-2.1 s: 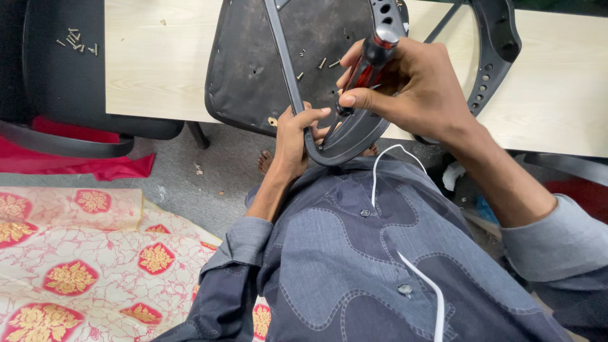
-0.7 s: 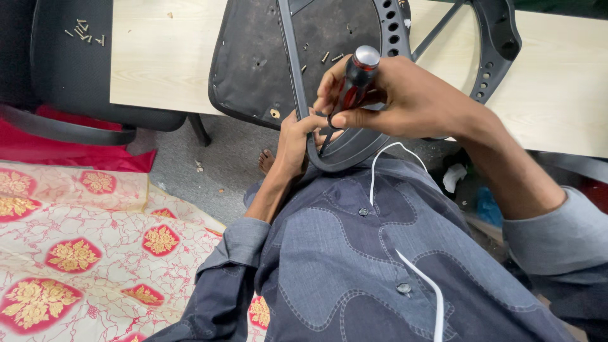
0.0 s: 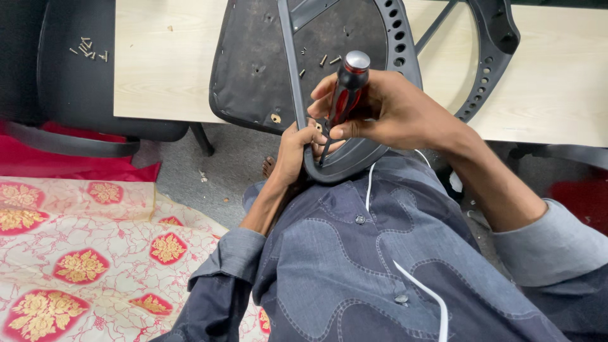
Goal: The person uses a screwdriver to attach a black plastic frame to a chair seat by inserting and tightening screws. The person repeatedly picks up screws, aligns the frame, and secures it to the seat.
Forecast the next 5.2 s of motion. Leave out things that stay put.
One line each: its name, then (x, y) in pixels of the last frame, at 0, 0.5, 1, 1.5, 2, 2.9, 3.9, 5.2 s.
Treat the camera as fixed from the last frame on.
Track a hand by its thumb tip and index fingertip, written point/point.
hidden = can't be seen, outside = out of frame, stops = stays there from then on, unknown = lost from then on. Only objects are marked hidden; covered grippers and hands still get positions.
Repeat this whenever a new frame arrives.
red and black screwdriver: (341, 105) (335, 100) (326, 101) (341, 103) (326, 97) (315, 97) (375, 72) (376, 72)
black plastic armrest frame with holes: (400, 52) (399, 49) (410, 43) (420, 49) (409, 44) (388, 42) (361, 43) (386, 37)
left hand: (319, 136)/(309, 137) (317, 136)/(310, 137) (318, 125)/(327, 119) (319, 132)/(331, 115) (319, 125)/(327, 115) (309, 115)/(316, 112) (304, 116)/(298, 105) (316, 76)/(316, 77)
right hand: (333, 138)/(314, 96) (321, 139)/(325, 105) (317, 143)/(318, 113) (330, 143)/(321, 118) (327, 132)/(307, 99) (307, 132)/(306, 100) (349, 92)/(356, 72) (361, 80)/(365, 69)

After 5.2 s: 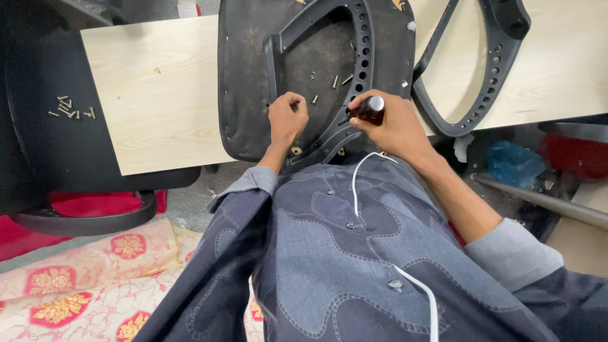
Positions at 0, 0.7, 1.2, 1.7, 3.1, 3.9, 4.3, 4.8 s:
red and black screwdriver: (367, 112) (368, 106) (369, 101) (371, 99) (407, 116) (427, 130) (434, 126) (439, 129)
small dark screw: (313, 76) (313, 76) hidden hidden (332, 127) (347, 136) (346, 134) (349, 140)
left hand: (302, 101)/(301, 101) (303, 86)/(302, 81) (298, 82)/(297, 85) (294, 86)/(296, 83) (331, 132)/(337, 127) (336, 130)/(345, 131) (335, 132)/(345, 128) (338, 143)/(344, 136)
right hand: (352, 123)/(355, 109) (355, 117)/(355, 104) (354, 113)/(356, 100) (358, 111)/(359, 98) (422, 105)/(417, 102) (439, 122)/(435, 115) (454, 116)/(441, 114) (457, 121)/(448, 113)

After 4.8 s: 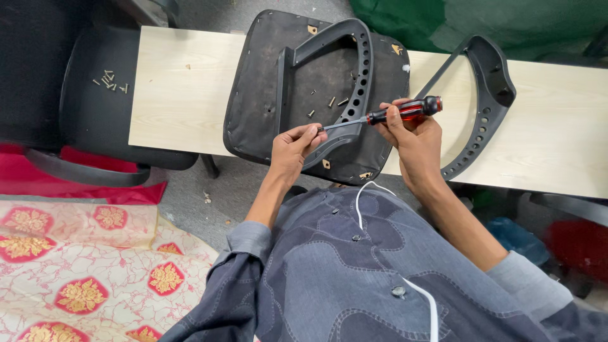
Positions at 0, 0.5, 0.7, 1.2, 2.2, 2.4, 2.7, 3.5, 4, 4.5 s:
red and black screwdriver: (383, 116) (378, 137) (361, 143) (351, 143) (356, 131) (375, 140) (380, 143) (383, 136) (380, 136) (375, 135)
black plastic armrest frame with holes: (363, 77) (363, 77) (363, 77) (363, 77) (363, 77) (380, 99) (383, 111) (381, 107) stops
small dark screw: (321, 128) (321, 118) (312, 117) (305, 117) (322, 98) (347, 111) (357, 123) (360, 124) stops
left hand: (312, 128)/(319, 126) (312, 117)/(319, 115) (304, 116)/(311, 113) (296, 116)/(304, 112) (327, 130)/(332, 127) (341, 150)/(342, 148) (359, 162)/(352, 145) (346, 161)/(342, 154) (348, 160)/(343, 153) (355, 155)/(349, 141)
right hand: (394, 108)/(392, 106) (381, 144)/(377, 133) (381, 144)/(370, 140) (360, 153)/(355, 139) (359, 140)/(362, 132) (376, 147)/(382, 140) (379, 149)/(386, 140) (384, 142)/(387, 132) (380, 140)/(385, 130) (377, 128)/(386, 141)

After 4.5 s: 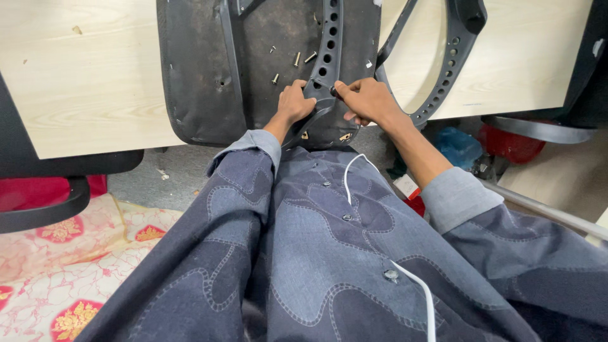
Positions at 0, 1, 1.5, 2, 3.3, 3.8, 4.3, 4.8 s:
red and black screwdriver: (336, 91) (317, 91) (322, 123) (340, 149) (325, 154) (331, 157) stops
black plastic armrest frame with holes: (333, 33) (333, 39) (335, 51) (332, 29) (313, 10) (327, 13) (319, 11) (314, 4)
small dark screw: (315, 84) (300, 100) (288, 112) (298, 130) (274, 114) (274, 121) (268, 115) (261, 132)
left hand: (313, 101)/(304, 83) (307, 122)/(300, 101) (308, 127)/(303, 104) (307, 123)/(298, 96) (274, 122)/(261, 82) (272, 119)/(261, 84) (269, 120)/(260, 89) (268, 118)/(256, 86)
right hand: (338, 84)/(348, 95) (302, 94)/(325, 84) (307, 127)/(316, 116) (333, 159)/(341, 137) (339, 164)/(325, 154) (336, 178)/(343, 145) (349, 156)/(330, 139) (334, 171)/(339, 139)

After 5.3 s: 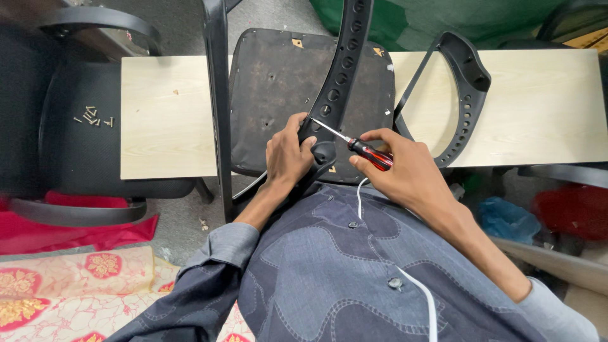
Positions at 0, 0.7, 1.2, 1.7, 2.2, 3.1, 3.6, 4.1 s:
right hand: (357, 162)/(366, 141) (361, 150)/(361, 148) (363, 157)/(366, 134) (360, 147)/(347, 159) (353, 167)/(357, 142) (361, 143)/(346, 158) (361, 163)/(358, 135) (364, 140)/(342, 153)

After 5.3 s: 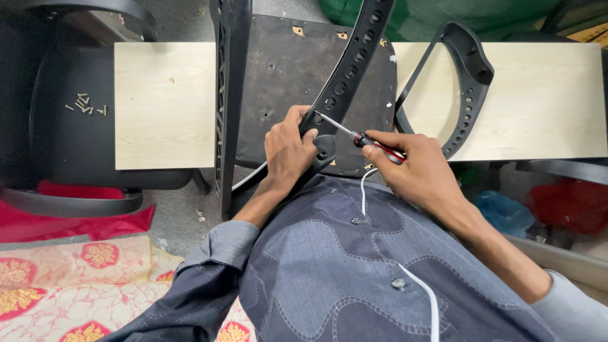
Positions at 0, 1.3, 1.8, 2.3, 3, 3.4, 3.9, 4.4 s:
red and black screwdriver: (363, 141) (365, 148) stops
right hand: (369, 150)/(370, 134) (375, 150)/(364, 153) (376, 144)/(356, 153) (355, 150)/(366, 167) (369, 139)/(366, 154) (359, 142)/(360, 163) (359, 142)/(354, 165) (369, 134)/(349, 162)

